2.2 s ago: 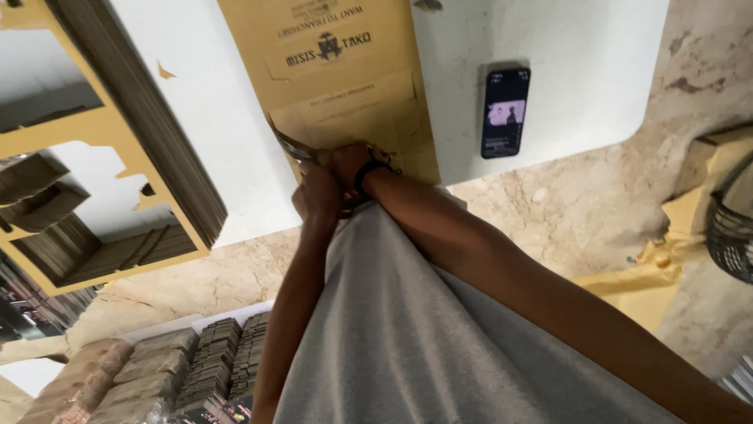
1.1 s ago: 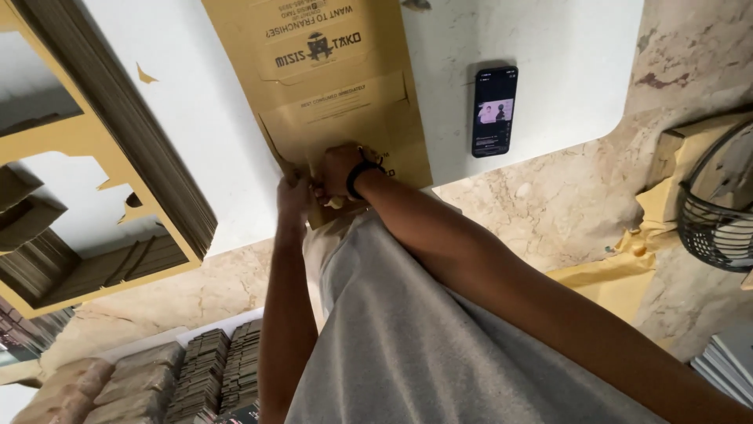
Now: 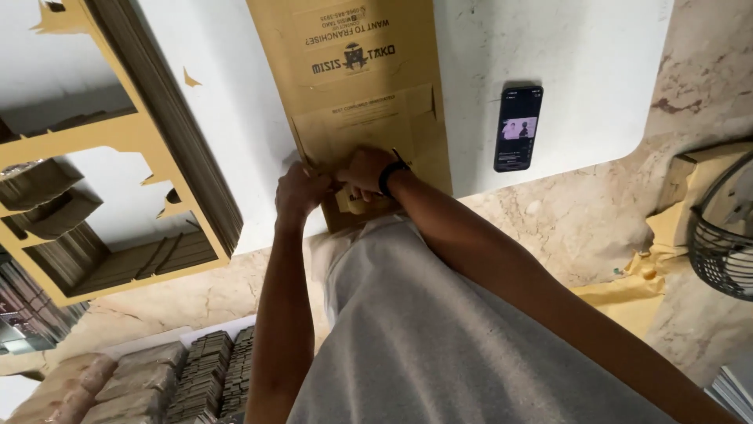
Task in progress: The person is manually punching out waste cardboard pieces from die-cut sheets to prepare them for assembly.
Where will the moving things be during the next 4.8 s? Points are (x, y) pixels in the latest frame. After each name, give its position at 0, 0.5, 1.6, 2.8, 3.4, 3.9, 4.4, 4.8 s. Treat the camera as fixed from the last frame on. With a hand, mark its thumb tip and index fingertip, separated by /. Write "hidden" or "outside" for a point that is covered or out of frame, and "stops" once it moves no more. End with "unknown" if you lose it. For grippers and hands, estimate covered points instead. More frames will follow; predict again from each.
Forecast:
left hand: (330, 177)/(312, 177) (329, 181)/(315, 175) (328, 181)/(326, 197) (327, 180)/(322, 195) (328, 177)/(325, 190) (323, 154)/(317, 166) (336, 184)/(315, 175) (335, 170)/(309, 176)
right hand: (333, 180)/(354, 198) (332, 173)/(348, 193) (340, 178)/(350, 183) (339, 176)/(350, 181) (341, 174)/(349, 178) (346, 168)/(351, 179) (339, 172)/(345, 180) (340, 177)/(355, 182)

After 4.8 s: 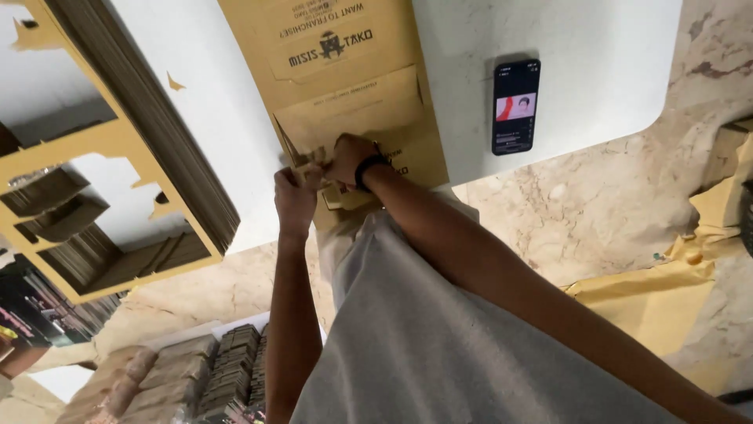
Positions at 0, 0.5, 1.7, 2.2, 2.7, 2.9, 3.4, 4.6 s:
left hand: (320, 167)/(297, 174) (336, 200)/(313, 189) (435, 140)/(372, 92) (415, 133)/(370, 95) (407, 142)/(368, 95) (408, 145)/(369, 94) (409, 168)/(386, 104) (404, 173)/(387, 108)
right hand: (324, 174)/(340, 178) (436, 149)/(448, 150) (433, 141)/(441, 144) (422, 135)/(432, 147) (407, 136)/(433, 153) (408, 143)/(428, 149) (415, 159)/(424, 146) (423, 146)/(438, 132)

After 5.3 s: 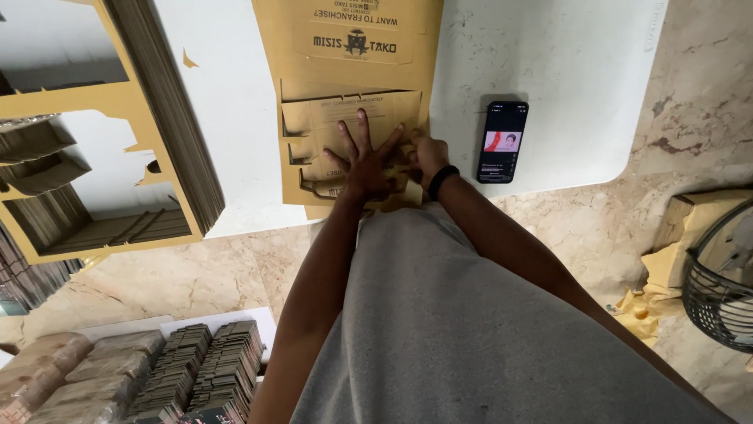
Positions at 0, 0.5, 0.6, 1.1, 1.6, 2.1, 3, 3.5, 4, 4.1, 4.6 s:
stack of printed die-cut cardboard sheets: (353, 71) (353, 68) (349, 68) (350, 74) (348, 75) (355, 93) (347, 54) (350, 54) (345, 55) (347, 57) (351, 70)
left hand: (398, 183)/(399, 125) (394, 179)/(397, 127) (383, 172)/(394, 134) (375, 201)/(371, 182) (374, 165)/(367, 162) (375, 162)/(367, 159) (376, 123)/(353, 107) (381, 104)/(360, 92) (378, 110)/(353, 99) (381, 111)/(355, 103) (376, 148)/(375, 128)
right hand: (412, 135)/(408, 145) (420, 127)/(420, 139) (416, 124)/(414, 137) (424, 115)/(408, 131) (398, 143)/(392, 139) (390, 156)/(390, 153) (452, 101)/(444, 102) (377, 131)/(389, 86) (370, 133)/(381, 100) (370, 134)/(382, 111) (368, 168)/(377, 154)

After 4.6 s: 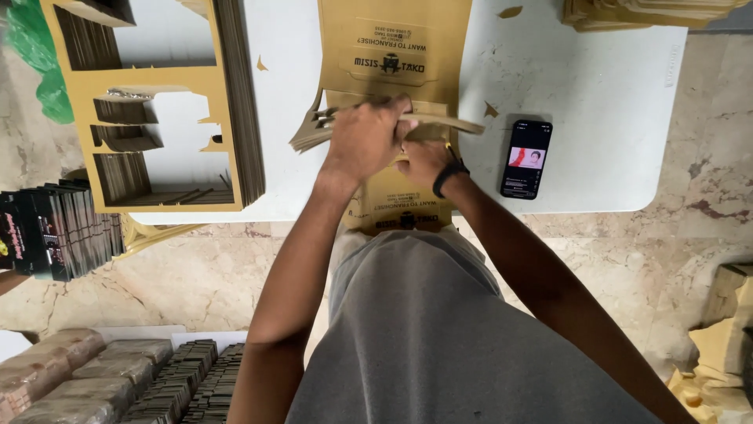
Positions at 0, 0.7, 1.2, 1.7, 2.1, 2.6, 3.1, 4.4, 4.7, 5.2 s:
stack of printed die-cut cardboard sheets: (392, 73) (391, 73) (391, 73) (391, 73) (391, 73) (391, 73) (391, 73) (390, 91) (410, 77) (431, 125)
bunch of flat cardboard box blanks: hidden (384, 168) (379, 123) (398, 118) (400, 131) (441, 128) (480, 118) hidden hidden hidden
left hand: (406, 130)/(407, 116) (381, 257)/(364, 151) (356, 133)/(340, 107) (368, 130)/(362, 121) (377, 146)/(360, 121) (409, 139)/(391, 147) (401, 79)/(398, 78) (384, 216)/(385, 203) (398, 137)/(399, 131) (743, 52)/outside
right hand: (397, 169)/(406, 159) (426, 211)/(434, 206) (408, 134)/(426, 100) (451, 115)/(455, 107) (447, 131)/(450, 127) (460, 154)/(510, 111) (524, 147)/(518, 133) (572, 198)/(572, 198) (523, 198)/(521, 200) (432, 193)/(458, 149)

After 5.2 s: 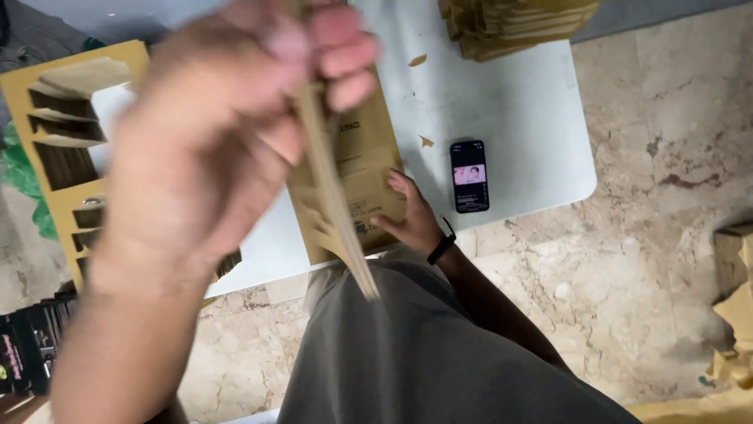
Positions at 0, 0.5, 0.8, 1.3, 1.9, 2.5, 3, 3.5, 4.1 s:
stack of printed die-cut cardboard sheets: (335, 159) (404, 143) (330, 153) (340, 154) (340, 158) (339, 157) (325, 152) (326, 152) (330, 160)
left hand: (299, 66)/(329, 26) (238, 177)/outside (253, 74)/(263, 75) (292, 207)/(288, 207) (290, 180)/(295, 188) (305, 192)/(297, 212) (305, 194)/(299, 215) (302, 186)/(299, 206) (297, 211)/(288, 206)
right hand: (375, 219)/(391, 176) (425, 194)/(425, 178) (396, 205)/(395, 198) (391, 204)/(399, 197) (393, 209)/(402, 203) (331, 197)/(340, 201) (291, 189)/(311, 200) (296, 183)/(309, 197) (303, 185)/(313, 203)

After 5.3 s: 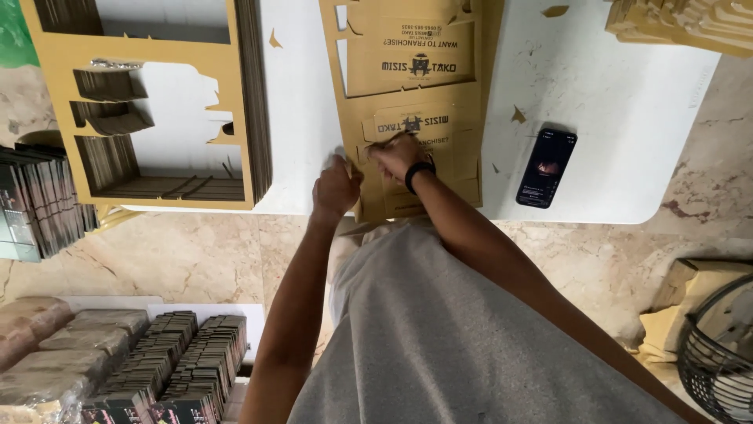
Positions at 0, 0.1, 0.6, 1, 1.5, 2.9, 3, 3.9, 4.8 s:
left hand: (360, 179)/(343, 170) (356, 174)/(339, 166) (353, 176)/(342, 168) (357, 196)/(342, 198) (361, 160)/(363, 175) (370, 158)/(346, 139) (365, 156)/(337, 139) (360, 159)/(357, 144) (343, 205)/(334, 207)
right hand: (369, 153)/(378, 170) (371, 168)/(377, 182) (362, 181)/(376, 192) (363, 165)/(373, 184) (358, 151)/(372, 180) (373, 191)/(380, 191) (372, 188)/(382, 190) (363, 140)/(374, 157) (386, 155)/(388, 174)

